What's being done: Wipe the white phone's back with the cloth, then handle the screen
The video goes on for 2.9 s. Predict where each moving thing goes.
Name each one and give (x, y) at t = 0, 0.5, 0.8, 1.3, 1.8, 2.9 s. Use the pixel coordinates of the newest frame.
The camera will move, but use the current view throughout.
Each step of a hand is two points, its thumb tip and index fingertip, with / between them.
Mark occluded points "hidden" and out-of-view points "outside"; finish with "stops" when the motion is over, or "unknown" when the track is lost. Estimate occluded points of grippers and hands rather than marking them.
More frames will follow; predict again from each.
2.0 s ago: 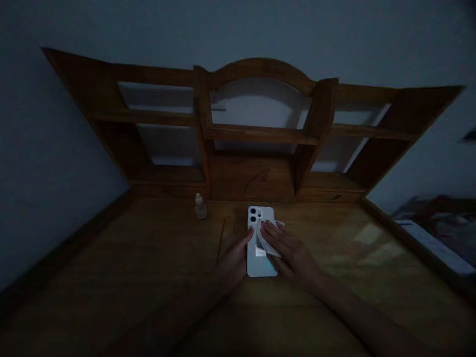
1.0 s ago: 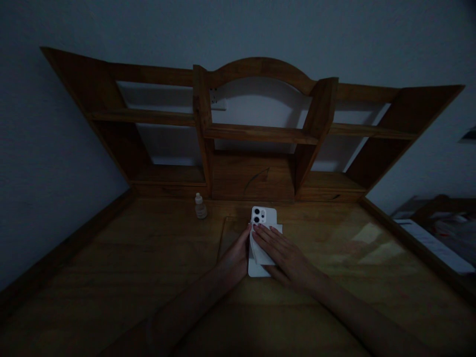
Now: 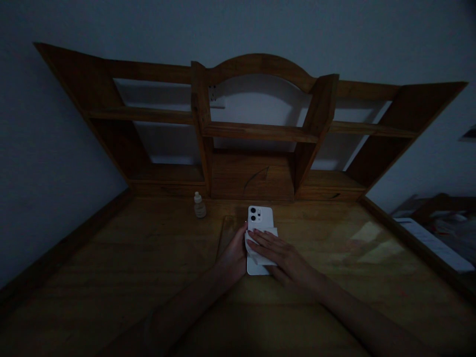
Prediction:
white cleaning cloth: (261, 246) (263, 263) (269, 269) (284, 253) (281, 226) (273, 227)
left hand: (250, 225)/(266, 226) (254, 228)/(268, 235) (252, 226)/(270, 236) (255, 229)/(270, 233) (263, 239)/(266, 231) (262, 236)/(258, 220)
right hand: (267, 266)/(251, 243) (269, 280)/(249, 274) (275, 283)/(265, 287) (296, 266)/(278, 269) (287, 241)/(276, 220) (282, 243)/(271, 225)

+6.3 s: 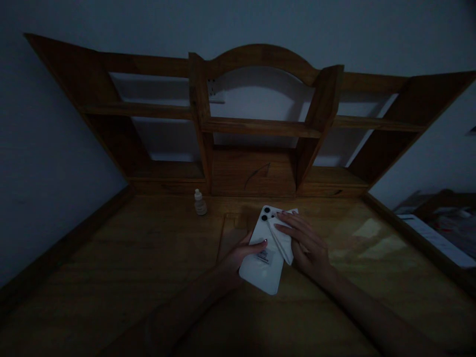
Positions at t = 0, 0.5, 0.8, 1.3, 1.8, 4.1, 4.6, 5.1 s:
white smartphone: hidden (270, 253) (270, 254) (276, 273) (279, 264) hidden hidden hidden
white cleaning cloth: (283, 233) (297, 229) (305, 227) (292, 235) (278, 233) (287, 214) (275, 222) (271, 224)
right hand: (294, 238)/(278, 227) (299, 231)/(289, 220) (296, 225)/(291, 218) (293, 226)/(284, 229) (271, 254)/(263, 238) (286, 234)/(278, 219) (279, 240)/(270, 227) (276, 244)/(266, 230)

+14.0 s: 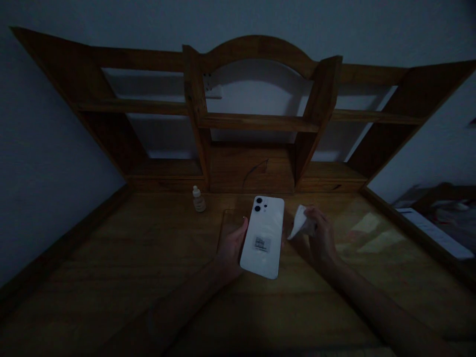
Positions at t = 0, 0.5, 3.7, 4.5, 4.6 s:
white smartphone: (264, 235) (255, 232) (267, 253) (267, 240) (268, 235)
white cleaning cloth: (300, 223) (296, 220) (198, 227) (190, 236) (190, 236)
left hand: (249, 217)/(273, 222) (246, 216)/(269, 217) (263, 237)/(271, 239) (255, 222)/(273, 232) (255, 217)/(269, 222)
right hand: (306, 212)/(305, 215) (305, 205)/(291, 207) (196, 222)/(192, 210) (273, 237)/(267, 247) (273, 230)/(265, 234)

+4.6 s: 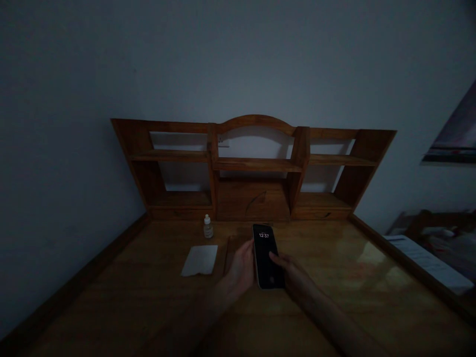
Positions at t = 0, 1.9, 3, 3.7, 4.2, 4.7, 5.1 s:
white smartphone: (267, 256) (274, 254) (273, 255) (267, 255) (268, 256) (268, 259) (264, 265)
clear phone case: (237, 258) (255, 248) (260, 252) (266, 254) (268, 255) (267, 258) (263, 264)
left hand: (256, 240)/(268, 244) (246, 239)/(251, 236) (243, 234)/(249, 235) (247, 235)/(255, 239) (260, 256)/(256, 243) (259, 254)/(255, 246) (252, 258)/(253, 249)
right hand: (271, 251)/(265, 256) (278, 249)/(278, 242) (277, 252)/(276, 246) (273, 252)/(278, 250) (273, 251)/(277, 249) (279, 244)/(285, 259) (276, 250)/(275, 260)

